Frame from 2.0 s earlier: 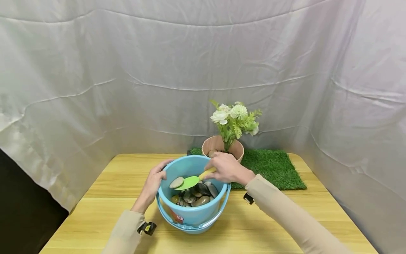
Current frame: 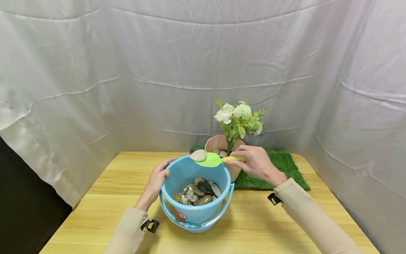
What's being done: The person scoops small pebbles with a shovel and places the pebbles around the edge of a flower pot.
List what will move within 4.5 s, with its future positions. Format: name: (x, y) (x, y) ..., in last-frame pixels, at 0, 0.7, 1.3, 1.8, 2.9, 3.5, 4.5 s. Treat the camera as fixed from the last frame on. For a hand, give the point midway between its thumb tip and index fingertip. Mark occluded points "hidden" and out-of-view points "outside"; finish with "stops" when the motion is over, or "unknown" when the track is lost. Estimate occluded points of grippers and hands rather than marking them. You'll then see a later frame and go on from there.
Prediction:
green shovel with yellow handle: (221, 160) (236, 153) (236, 153) (237, 152) (235, 152) (229, 152) (218, 159)
off-white oval pebble: (199, 155) (218, 147) (219, 150) (214, 154) hidden hidden hidden
right hand: (231, 161) (244, 156) (241, 155) (242, 155) (243, 155) (239, 157) (229, 165)

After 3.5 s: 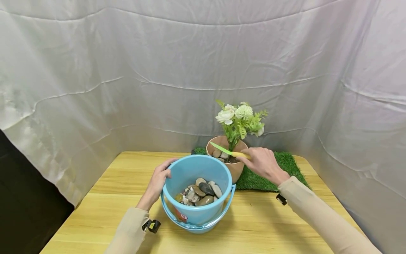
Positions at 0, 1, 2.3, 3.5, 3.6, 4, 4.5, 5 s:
green shovel with yellow handle: (230, 153) (219, 160) (214, 184) (213, 190) (213, 189) (212, 189) (209, 182) (209, 179)
dark gray oval pebble: (206, 189) (206, 189) (206, 189) (206, 181) (205, 182) (205, 181) (203, 177) (202, 174)
right hand: (240, 158) (230, 166) (225, 185) (223, 187) (223, 186) (223, 187) (220, 183) (219, 180)

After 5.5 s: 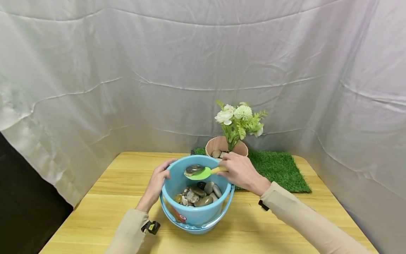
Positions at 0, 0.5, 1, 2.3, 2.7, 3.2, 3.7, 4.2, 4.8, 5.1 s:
green shovel with yellow handle: (209, 172) (210, 169) (213, 169) (220, 165) (224, 165) (229, 163) (237, 158) (244, 154) (244, 153) (246, 151)
dark gray oval pebble: (195, 169) (195, 165) (198, 163) (203, 166) (207, 165) (212, 161) (222, 155) (231, 152) (231, 161) (231, 161)
flat beige pebble: (190, 174) (188, 169) (191, 167) (195, 162) (199, 161) (205, 157) (214, 151) (223, 149) hidden hidden
right hand: (220, 174) (220, 169) (224, 170) (231, 166) (234, 166) (241, 163) (249, 160) (255, 154) (254, 153) (256, 151)

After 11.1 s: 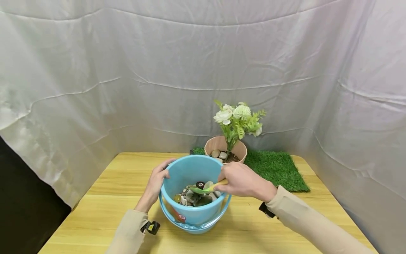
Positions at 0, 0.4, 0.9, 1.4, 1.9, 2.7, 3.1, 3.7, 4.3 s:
green shovel with yellow handle: (209, 190) (208, 192) (209, 191) (206, 183) (205, 181) (210, 171) (210, 171) (219, 168) (242, 160)
long flat brown pebble: (195, 188) (194, 188) (193, 187) (194, 183) (193, 182) (192, 168) (189, 167) (197, 162) (220, 151)
right hand: (223, 188) (222, 189) (219, 186) (214, 183) (213, 181) (220, 172) (220, 172) (231, 169) (254, 162)

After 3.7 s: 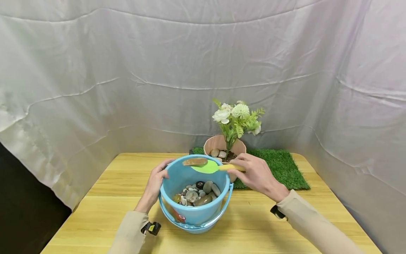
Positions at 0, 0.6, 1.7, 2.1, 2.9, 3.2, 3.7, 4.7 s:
green shovel with yellow handle: (218, 168) (241, 159) (246, 159) (245, 159) (233, 161) (231, 163) (223, 164) (214, 182)
long flat brown pebble: (195, 162) (219, 150) (230, 159) stops
right hand: (230, 169) (253, 161) (260, 161) (258, 161) (245, 164) (242, 166) (236, 168) (222, 180)

